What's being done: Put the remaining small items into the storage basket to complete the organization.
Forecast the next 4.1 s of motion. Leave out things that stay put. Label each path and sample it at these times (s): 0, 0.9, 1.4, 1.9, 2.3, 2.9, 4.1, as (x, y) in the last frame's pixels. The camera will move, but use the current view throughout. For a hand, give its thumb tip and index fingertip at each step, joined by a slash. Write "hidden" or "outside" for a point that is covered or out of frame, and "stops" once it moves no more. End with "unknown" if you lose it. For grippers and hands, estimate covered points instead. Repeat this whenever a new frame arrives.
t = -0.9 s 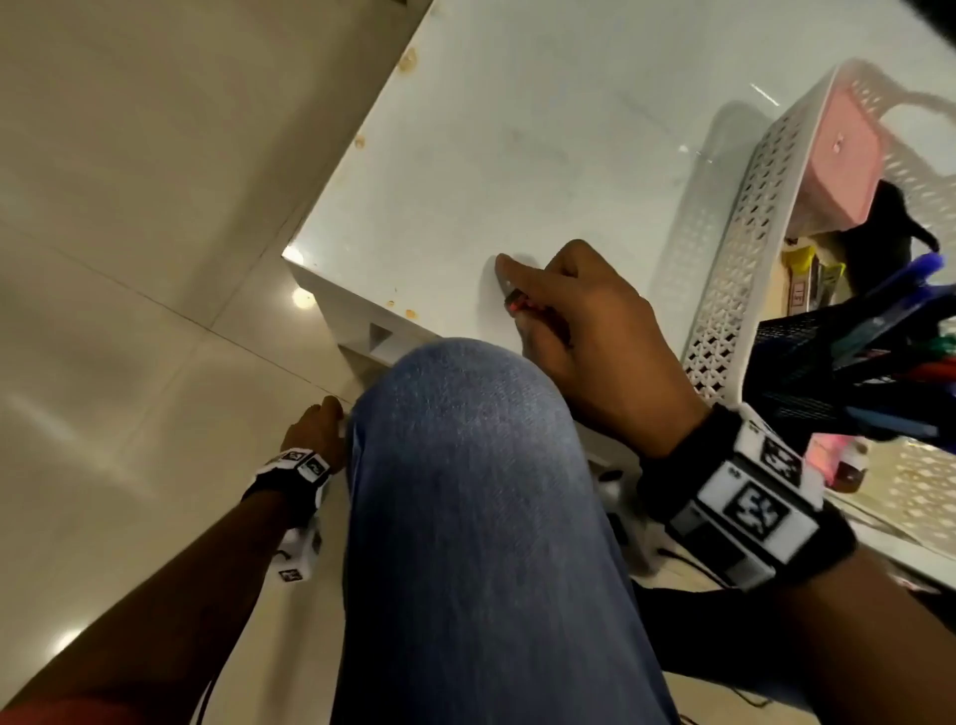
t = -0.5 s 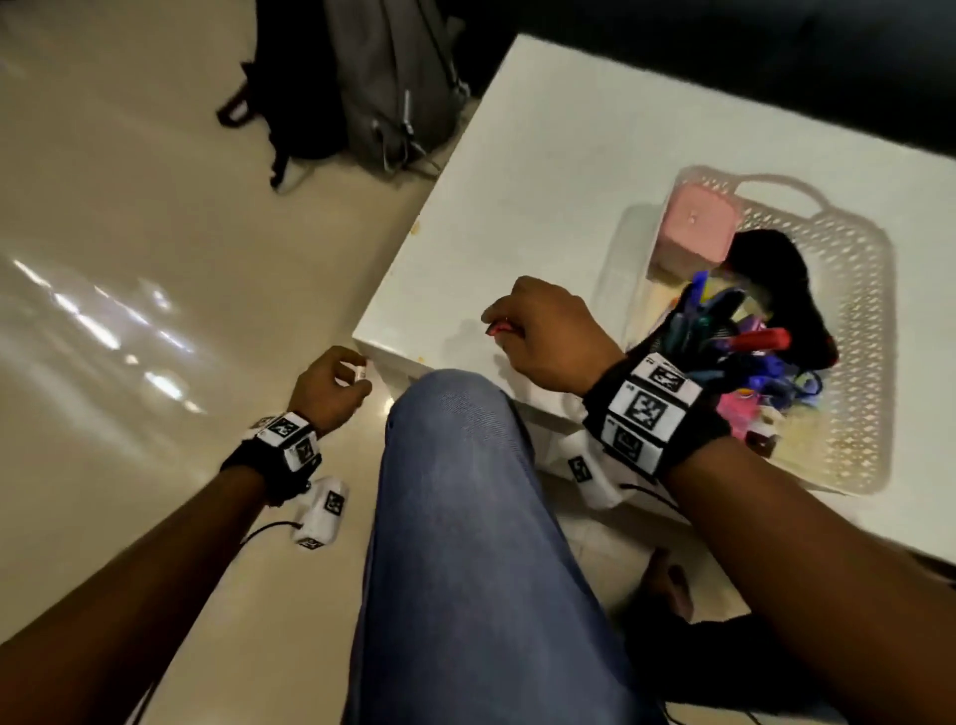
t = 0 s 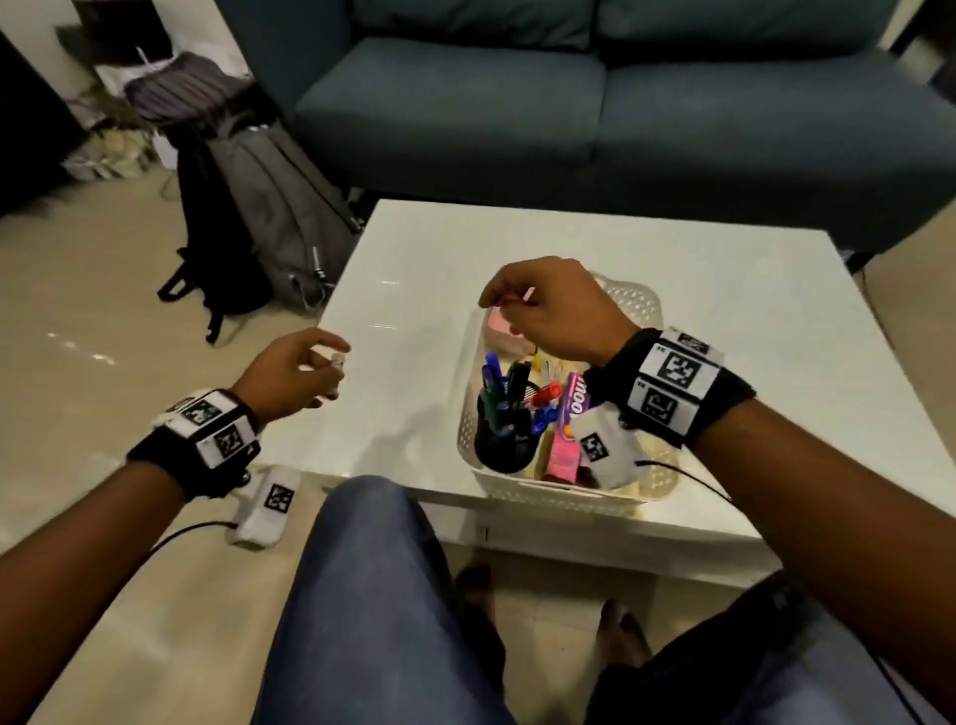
pink container lid: (502, 320) (502, 320) (510, 307) (505, 303) (524, 265) (555, 257) (522, 313)
small white battery: (338, 360) (473, 321) hidden hidden hidden hidden hidden
small red battery: (509, 300) hidden hidden hidden (544, 249) (585, 245) (551, 316)
left hand: (337, 370)/(349, 353) (483, 330)/(492, 321) (485, 330)/(491, 328) (483, 332)/(492, 329) (486, 314)/(492, 311) (516, 309)/(524, 304) (504, 345)/(504, 321)
right hand: (515, 309)/(484, 308) (524, 340)/(535, 329) (527, 339)/(537, 325) (526, 326)/(534, 317) (529, 254)/(533, 255) (568, 244)/(566, 242) (529, 328)/(530, 299)

